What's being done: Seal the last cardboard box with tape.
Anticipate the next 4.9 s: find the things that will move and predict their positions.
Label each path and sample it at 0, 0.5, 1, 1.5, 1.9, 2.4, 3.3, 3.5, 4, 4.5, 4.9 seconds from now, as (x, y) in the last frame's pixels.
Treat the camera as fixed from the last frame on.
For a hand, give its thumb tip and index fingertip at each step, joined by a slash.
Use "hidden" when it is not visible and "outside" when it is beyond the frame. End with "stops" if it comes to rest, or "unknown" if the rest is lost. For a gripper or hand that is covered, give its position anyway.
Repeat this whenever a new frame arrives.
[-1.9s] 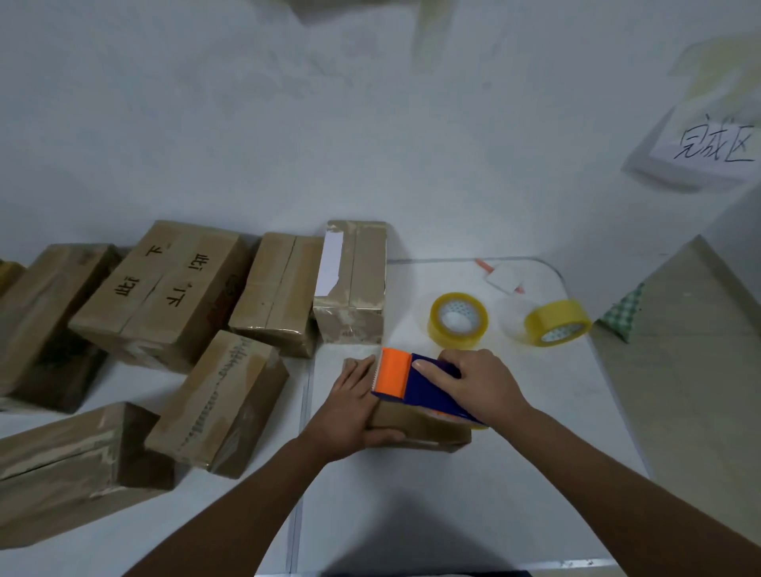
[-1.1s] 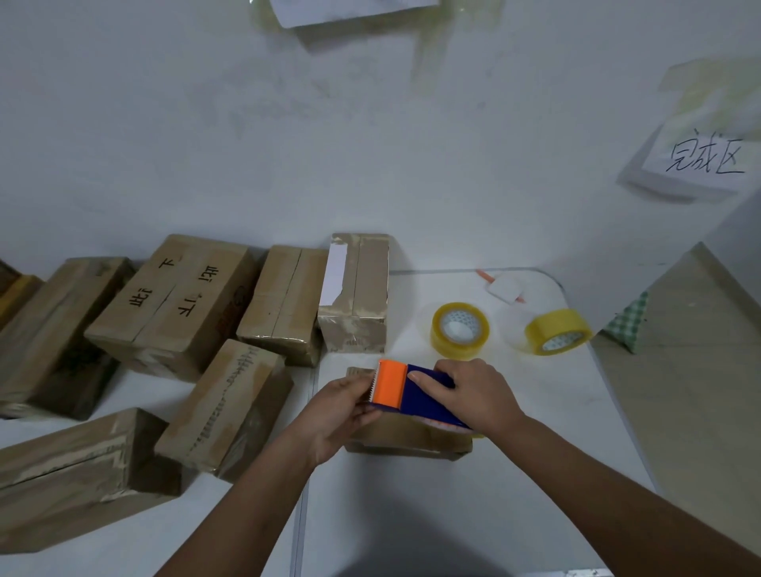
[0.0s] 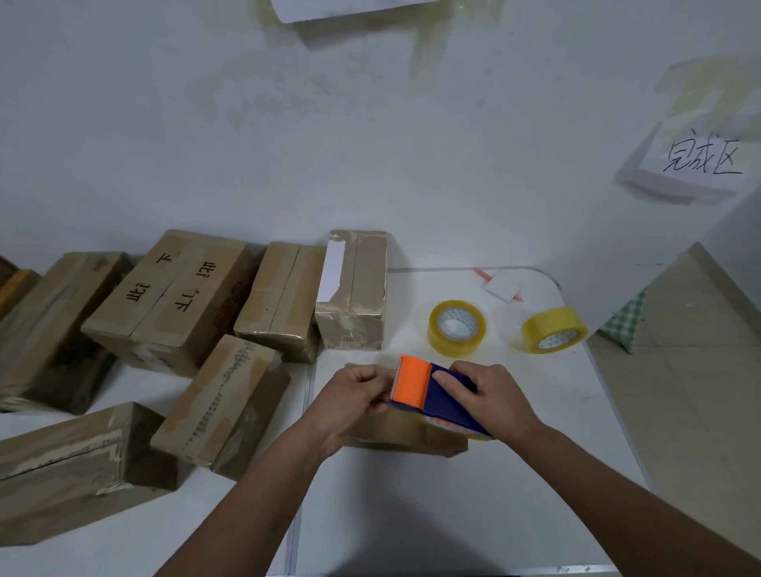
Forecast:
orange and blue tape dispenser: (440, 397) (453, 396) (457, 399) (452, 391) (450, 389) (446, 388) (439, 390) (444, 390) (442, 392) (424, 395) (414, 393)
left hand: (392, 370)/(404, 374) (413, 377)/(418, 377) (416, 383)/(421, 373) (403, 385)/(398, 372) (391, 355)/(410, 363) (395, 360)/(407, 364) (359, 354)/(361, 357) (357, 353)/(365, 354) (316, 368)/(324, 367) (317, 373)/(320, 380) (322, 385)/(326, 389)
right hand: (437, 373)/(453, 393) (455, 358)/(459, 388) (461, 363)/(460, 393) (450, 364)/(457, 384) (451, 350)/(460, 383) (444, 360)/(458, 382) (419, 362)/(457, 382) (421, 363)/(457, 377) (418, 364)/(453, 382) (408, 370)/(438, 381) (397, 371)/(430, 378)

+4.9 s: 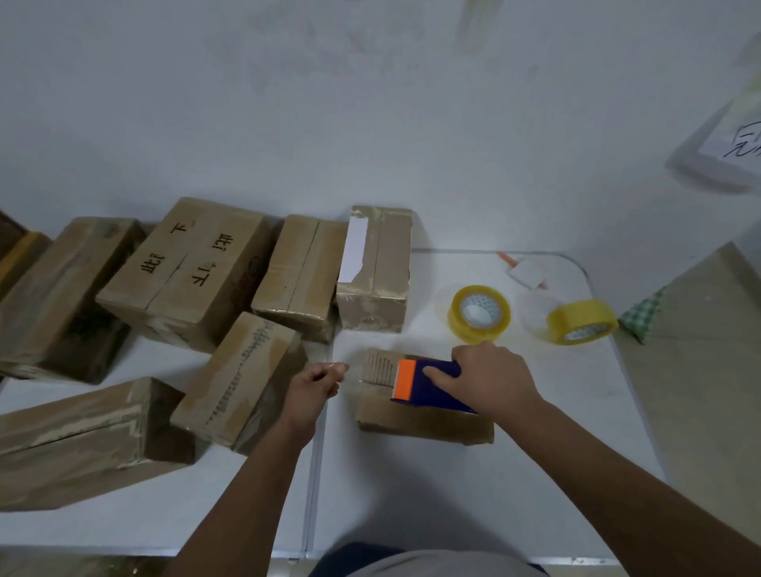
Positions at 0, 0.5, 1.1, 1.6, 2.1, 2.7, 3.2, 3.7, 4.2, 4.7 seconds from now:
small brown cardboard box: (424, 412) (424, 412) (424, 412) (430, 410) (431, 397) (404, 396) (405, 396) (383, 388) stops
orange and blue tape dispenser: (442, 385) (434, 383) (434, 382) (456, 382) (517, 406) (479, 405) (512, 418) (489, 428) (525, 448) (530, 453)
left hand: (342, 369)/(346, 373) (359, 380)/(352, 381) (372, 378)/(357, 347) (409, 423)/(407, 347) (408, 428)/(405, 348) (410, 369)/(404, 336) (406, 370)/(400, 340) (423, 375)/(413, 340) (421, 372)/(414, 338) (453, 402)/(432, 356)
right hand: (426, 362)/(459, 369) (418, 361)/(452, 370) (418, 359)/(450, 366) (427, 359)/(474, 368) (492, 384)/(533, 399) (461, 384)/(485, 397) (499, 397)/(519, 413) (475, 409)/(497, 429) (505, 424)/(529, 442) (516, 432)/(535, 441)

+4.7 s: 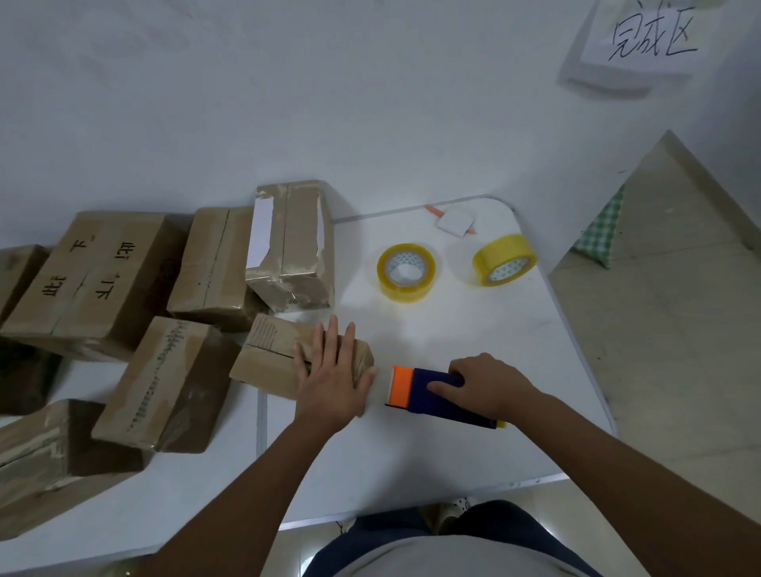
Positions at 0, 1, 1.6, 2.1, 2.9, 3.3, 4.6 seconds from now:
small brown cardboard box: (300, 359) (299, 359) (299, 361) (307, 346) (316, 348) (312, 346) (321, 347)
orange and blue tape dispenser: (441, 396) (413, 391) (441, 356) (417, 361) (417, 365) (424, 361) (380, 349)
left hand: (372, 363)/(347, 323) (370, 373)/(347, 325) (361, 409)/(358, 346) (336, 424)/(328, 351) (305, 417)/(329, 362) (315, 410)/(326, 361) (337, 320)/(350, 325)
right hand: (428, 379)/(452, 384) (402, 373)/(429, 382) (435, 340)/(462, 348) (419, 378)/(420, 364) (393, 403)/(371, 401) (407, 383)/(428, 371) (391, 363)/(390, 336)

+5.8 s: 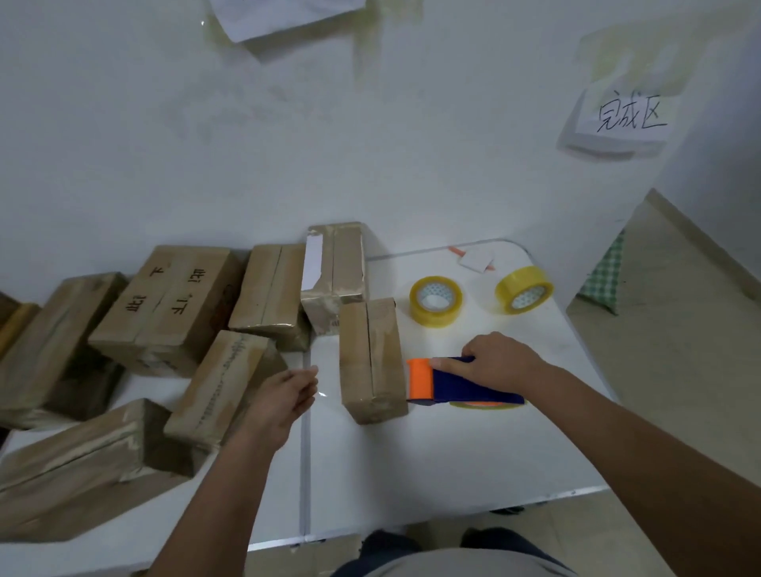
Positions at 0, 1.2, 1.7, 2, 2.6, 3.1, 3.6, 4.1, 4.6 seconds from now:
orange and blue tape dispenser: (464, 382) (469, 381) (451, 382) (447, 387) (444, 399) (442, 398) (466, 400) (477, 389) (474, 373)
left hand: (317, 371)/(318, 377) (350, 390)/(320, 401) (343, 391)/(320, 401) (307, 385)/(316, 398) (326, 407)/(347, 376) (394, 371)/(402, 348) (392, 372)/(403, 347) (407, 381)/(401, 385) (405, 379)/(400, 384)
right hand: (428, 358)/(474, 377) (436, 367)/(480, 372) (422, 369)/(463, 370) (418, 374)/(460, 379) (415, 380)/(457, 390) (418, 381)/(461, 393) (445, 384)/(485, 395) (470, 380)/(485, 373) (460, 356)/(476, 360)

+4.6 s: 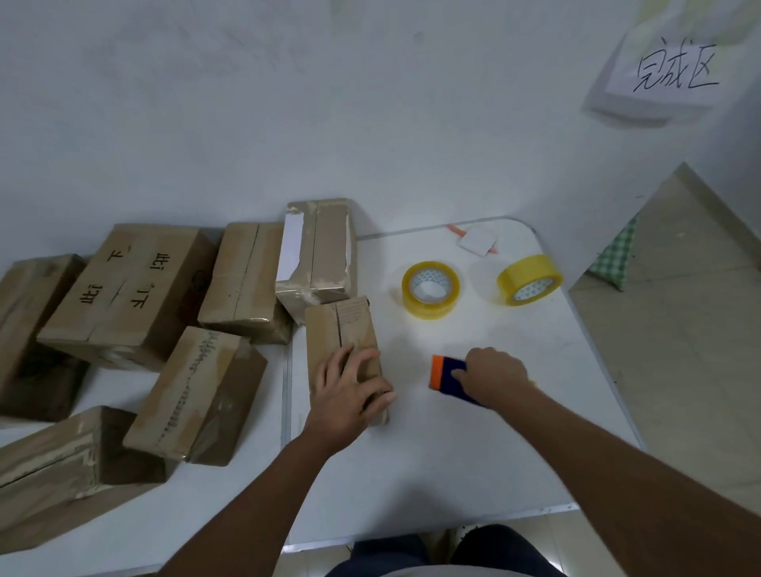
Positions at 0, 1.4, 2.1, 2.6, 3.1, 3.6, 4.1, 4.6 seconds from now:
left hand: (391, 390)/(386, 392) (381, 423)/(385, 372) (385, 412)/(384, 370) (385, 411)/(383, 369) (380, 416)/(380, 369) (331, 342)/(343, 335) (279, 423)/(312, 428) (295, 425)/(306, 427)
right hand: (454, 361)/(472, 363) (425, 393)/(430, 403) (401, 370)/(402, 375) (390, 375)/(386, 368) (380, 412)/(378, 356) (391, 401)/(385, 351) (311, 429)/(315, 378) (321, 436)/(325, 383)

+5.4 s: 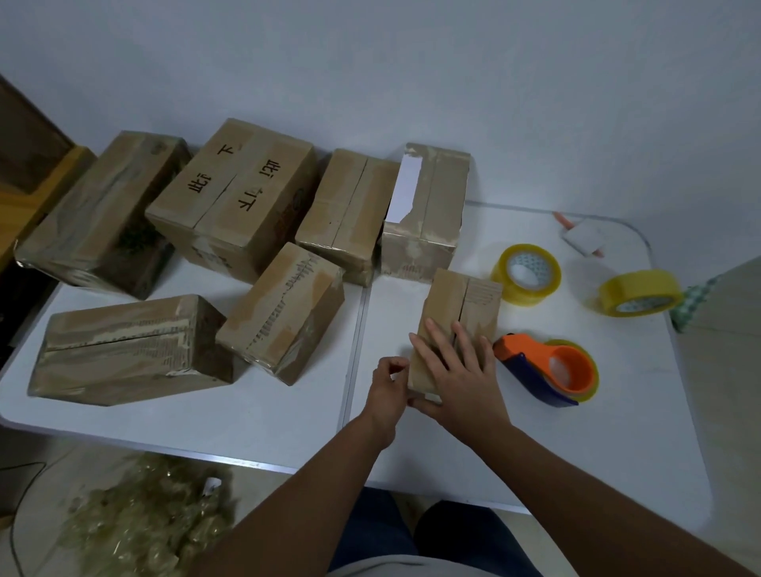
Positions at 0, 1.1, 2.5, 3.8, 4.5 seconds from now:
small brown cardboard box: (455, 331) (429, 366) (457, 333) (488, 317) (488, 317)
orange and blue tape dispenser: (547, 369) (547, 369) (545, 364) (568, 381) (556, 374)
left hand: (407, 364)/(410, 364) (372, 341)/(383, 334) (459, 372)/(465, 325) (536, 335)/(541, 346) (501, 321)/(507, 331)
right hand: (409, 399)/(419, 338) (463, 334)/(472, 293) (548, 360)/(550, 367) (602, 365)/(606, 394) (572, 351)/(580, 365)

